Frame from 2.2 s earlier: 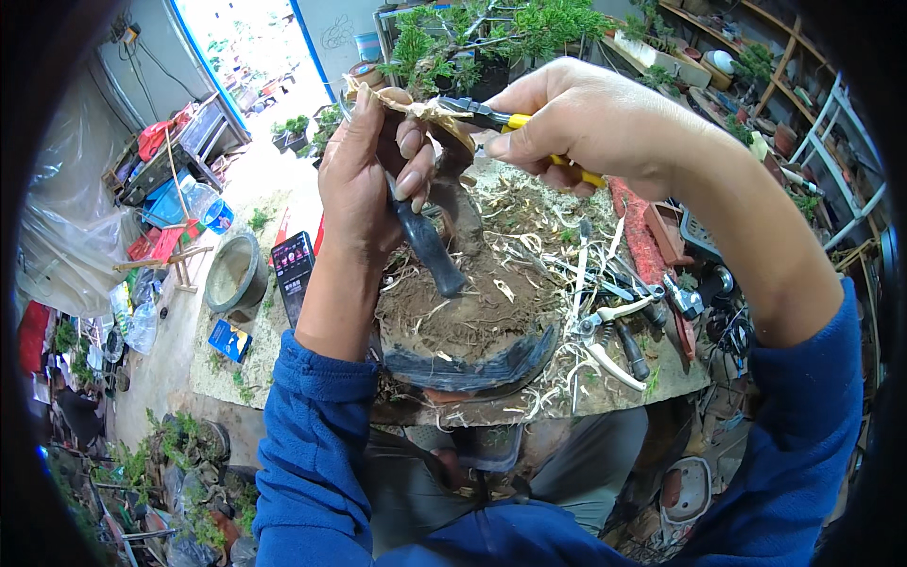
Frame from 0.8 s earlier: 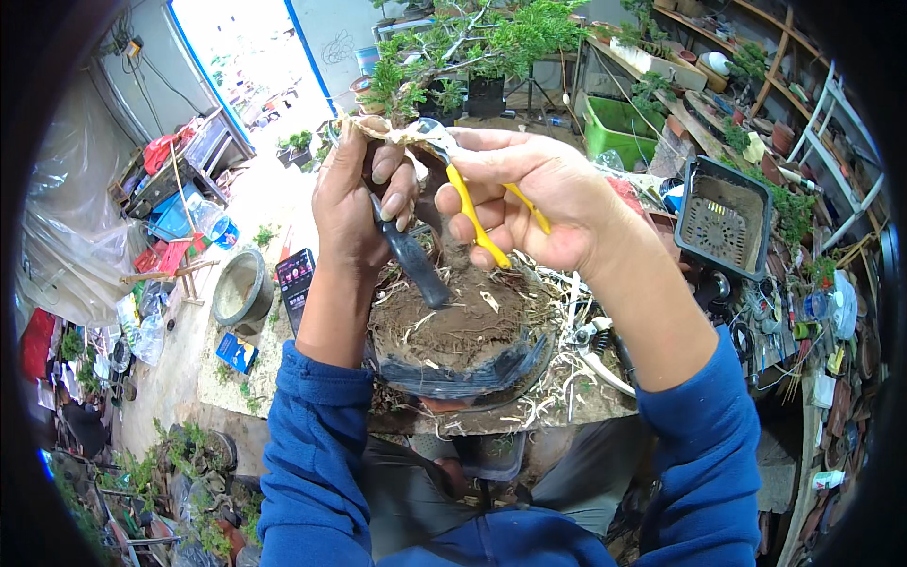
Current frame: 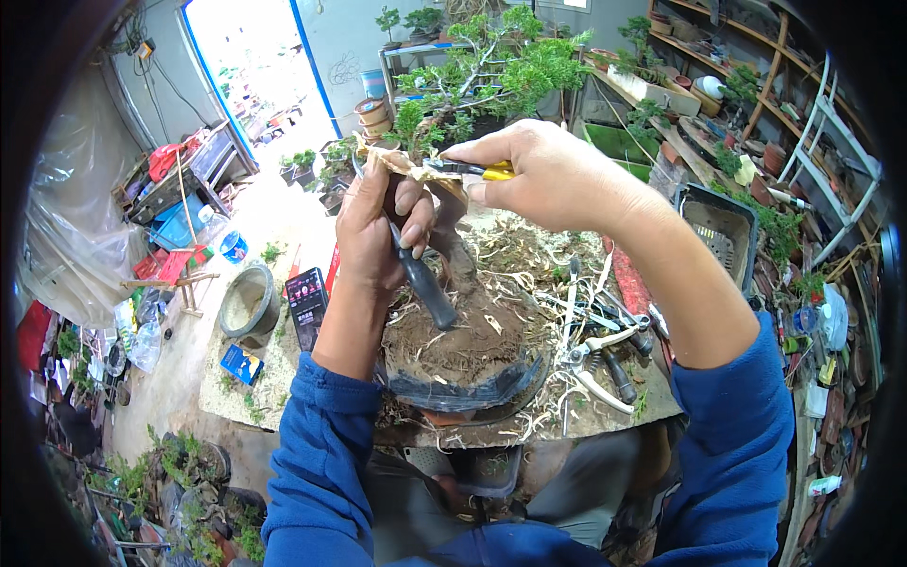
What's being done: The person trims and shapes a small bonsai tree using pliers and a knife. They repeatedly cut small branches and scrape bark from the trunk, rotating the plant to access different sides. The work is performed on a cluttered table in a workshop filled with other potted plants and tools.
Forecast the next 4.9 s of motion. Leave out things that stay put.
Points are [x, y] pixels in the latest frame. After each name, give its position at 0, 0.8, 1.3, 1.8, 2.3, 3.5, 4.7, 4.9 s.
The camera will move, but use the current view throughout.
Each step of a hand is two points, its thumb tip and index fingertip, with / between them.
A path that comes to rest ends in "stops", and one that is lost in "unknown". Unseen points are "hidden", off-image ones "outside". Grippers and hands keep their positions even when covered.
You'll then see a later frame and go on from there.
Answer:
yellow-handled pliers: [489, 172] [497, 181] [499, 167] [504, 174] [493, 175] [495, 215] [483, 207] [494, 192]
black-handled carving knife: [405, 255] [408, 260] [408, 261] [409, 263] [407, 265] [416, 245] stops
left hand: [367, 155]/[399, 166] [366, 157]/[402, 166] [368, 159]/[406, 166] [367, 157]/[403, 169] [359, 151]/[396, 169] [427, 181]/[440, 138] [431, 190]/[442, 149] [424, 190]/[435, 149]
right hand: [473, 190]/[446, 162] [487, 191]/[473, 164] [502, 181]/[487, 166] [497, 188]/[481, 160] [472, 201]/[495, 213] [483, 236]/[464, 205] [468, 230]/[501, 250] [485, 215]/[501, 204]

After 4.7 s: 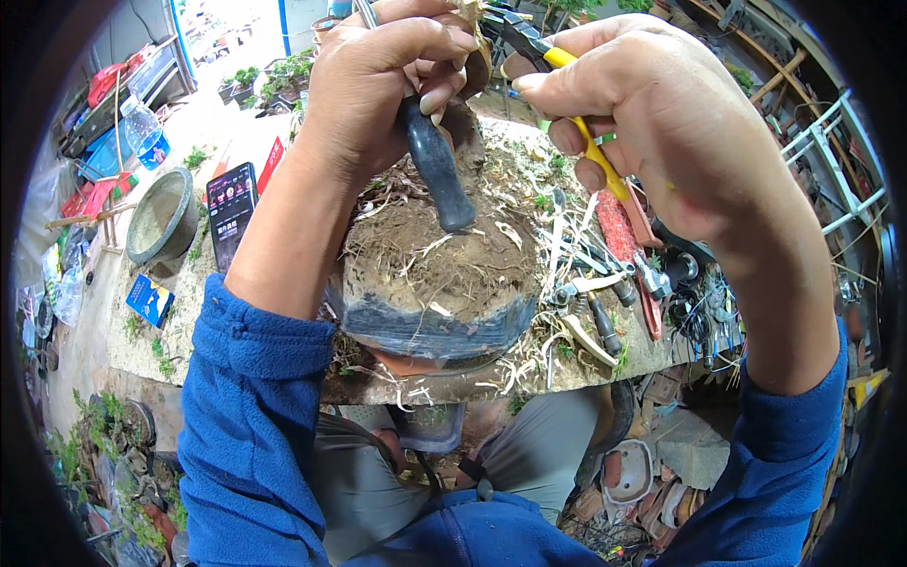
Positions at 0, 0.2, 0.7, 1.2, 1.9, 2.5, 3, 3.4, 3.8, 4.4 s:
yellow-handled pliers: [558, 67] [554, 65] [560, 107] [533, 78] [538, 74] [552, 80] [551, 85] [541, 70] [561, 73] [549, 70]
left hand: [461, 45]/[477, 11] [451, 42]/[469, 7] [449, 44]/[475, 6] [437, 51]/[455, 8] [434, 43]/[439, 39] [448, 43]/[445, 50] [440, 46]/[473, 17] [440, 48]/[472, 15] [439, 49]/[476, 16] [440, 43]/[467, 15]
right hand: [527, 91]/[565, 130] [538, 87]/[552, 85] [550, 123]/[540, 95] [511, 130]/[489, 109] [500, 95]/[513, 109] [521, 101]/[524, 101] [526, 100]/[519, 101] [513, 95]/[532, 115] [541, 91]/[554, 82] [521, 97]/[536, 103]

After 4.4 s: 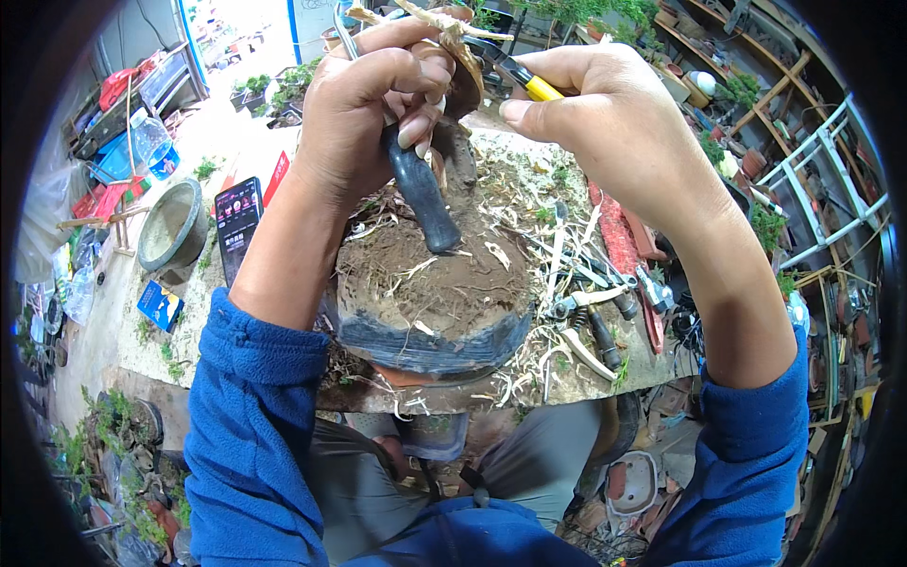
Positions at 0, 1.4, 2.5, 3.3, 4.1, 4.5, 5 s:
yellow-handled pliers: [536, 86] hidden [566, 271] stops
black-handled carving knife: [397, 145] [542, 179] [524, 158] [514, 150] [539, 144] [532, 174] [555, 196]
bonsai tree with soil root ball: [449, 214] [474, 220] [506, 201] [483, 200] [444, 209] [440, 210] [450, 210]
left hand: [427, 64]/[457, 32] [348, 34]/[377, 16] [412, 28]/[459, 3] [433, 27]/[451, 16] [425, 57]/[436, 26] [446, 55]/[439, 55] [464, 64]/[459, 48]
right hand: [509, 115]/[526, 119] [518, 211]/[512, 160] [496, 179]/[491, 129] [479, 165]/[479, 121] [511, 157]/[476, 100] [509, 160]/[477, 105] [529, 169]/[499, 107]

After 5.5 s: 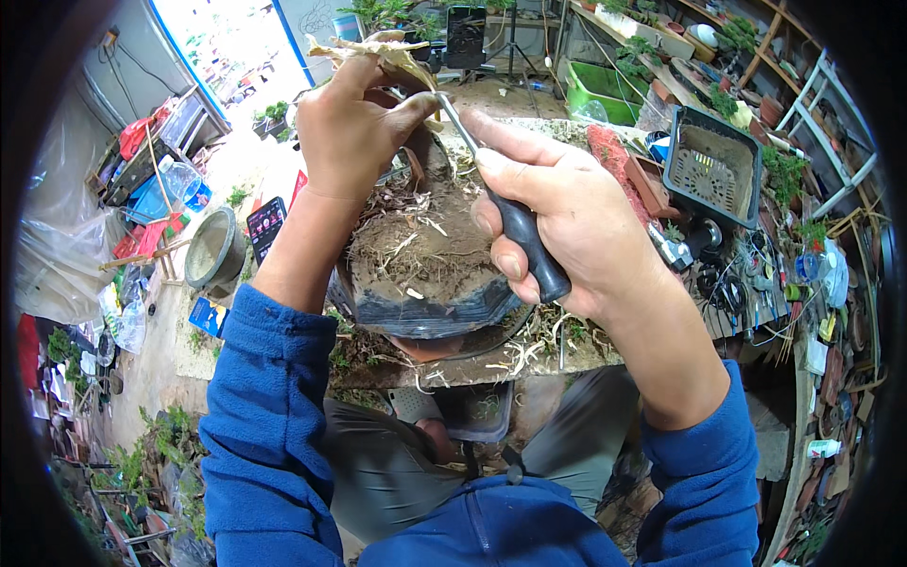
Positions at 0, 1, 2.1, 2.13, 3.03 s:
yellow-handled pliers: [579, 241] [579, 241] [589, 235] [589, 233] [480, 57]
black-handled carving knife: [496, 191] [572, 186] [541, 283] stops
left hand: [433, 93]/[401, 71] [382, 72]/[368, 55] [394, 74]/[395, 43] [397, 75]/[401, 43] [444, 63]/[426, 42]
right hand: [487, 155]/[462, 127] [569, 186]/[559, 159] [580, 239]/[580, 210] [585, 234]/[583, 208] [491, 84]/[470, 78]

